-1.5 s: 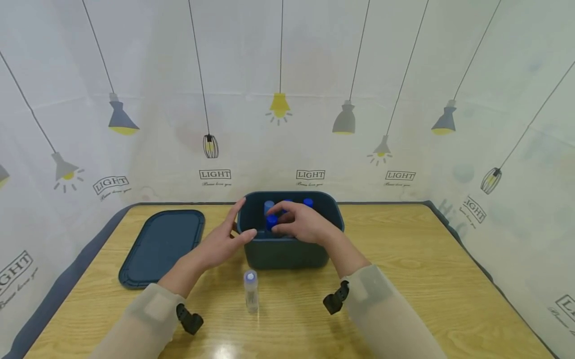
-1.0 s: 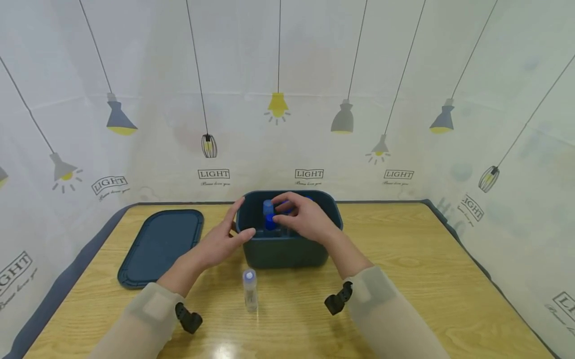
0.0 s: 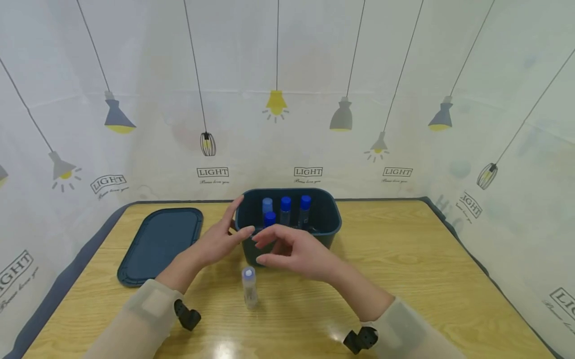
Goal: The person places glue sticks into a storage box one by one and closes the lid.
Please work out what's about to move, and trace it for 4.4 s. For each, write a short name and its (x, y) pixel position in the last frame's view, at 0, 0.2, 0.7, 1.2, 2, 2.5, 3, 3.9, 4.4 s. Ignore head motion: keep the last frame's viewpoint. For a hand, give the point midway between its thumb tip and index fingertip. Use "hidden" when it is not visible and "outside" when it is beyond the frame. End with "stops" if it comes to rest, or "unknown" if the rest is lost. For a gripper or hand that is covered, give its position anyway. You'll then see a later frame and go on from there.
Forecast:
clear glue stick with pale cap: (250, 287) (250, 287) (250, 287) (251, 287) (267, 268) (289, 230) (313, 199) (299, 212) (290, 218)
right hand: (259, 248) (255, 261) (250, 272) (251, 274) (267, 249) (293, 215) (317, 185) (298, 196) (290, 206)

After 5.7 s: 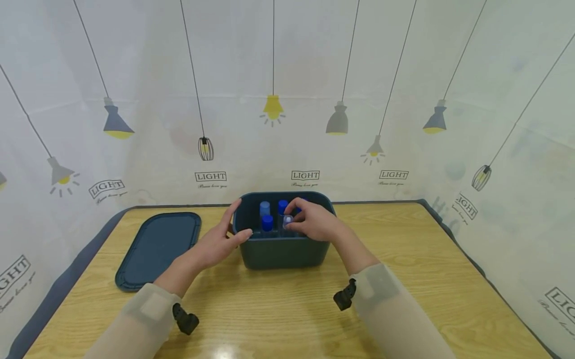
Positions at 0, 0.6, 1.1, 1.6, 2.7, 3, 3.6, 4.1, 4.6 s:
left hand: (249, 213) (249, 213) (249, 213) (250, 213) (249, 213) (249, 213) (249, 213) (240, 208) (187, 235)
right hand: (287, 220) (284, 220) (285, 220) (285, 219) (301, 198) (321, 203) (327, 212) stops

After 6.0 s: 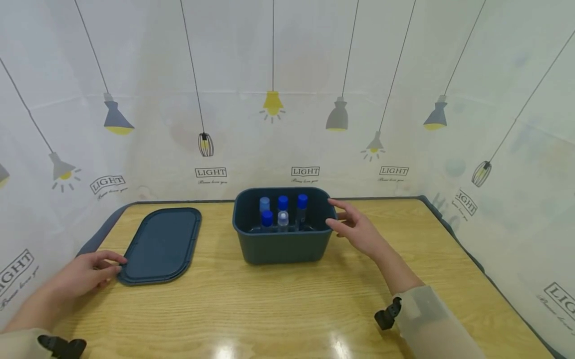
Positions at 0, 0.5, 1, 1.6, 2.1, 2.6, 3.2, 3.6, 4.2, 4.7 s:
dark blue storage box lid: (161, 245) (161, 245) (166, 247) (169, 243) (177, 228) (193, 206) (231, 170) (260, 167) (287, 183) (286, 198)
left hand: (132, 259) (133, 259) (134, 254) (143, 248) (151, 226) (166, 206) (199, 171) (227, 167) (251, 183) (255, 209)
right hand: (327, 209) (327, 209) (327, 209) (328, 208) (327, 208) (328, 208) (328, 209) (328, 208) (334, 185) (328, 205)

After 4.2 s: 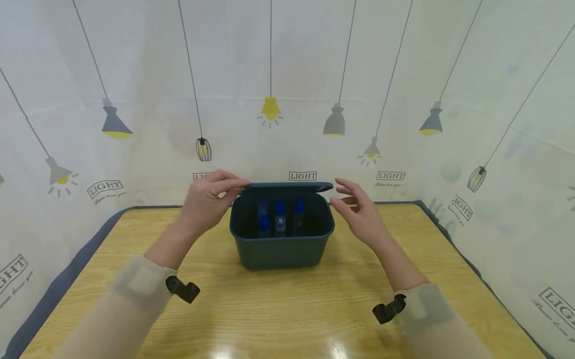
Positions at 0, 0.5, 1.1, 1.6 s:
dark blue storage box lid: (284, 187) (283, 203) (283, 213) (283, 214)
left hand: (249, 187) (252, 213) (251, 235) (249, 225)
right hand: (332, 190) (325, 209) (323, 228) (322, 223)

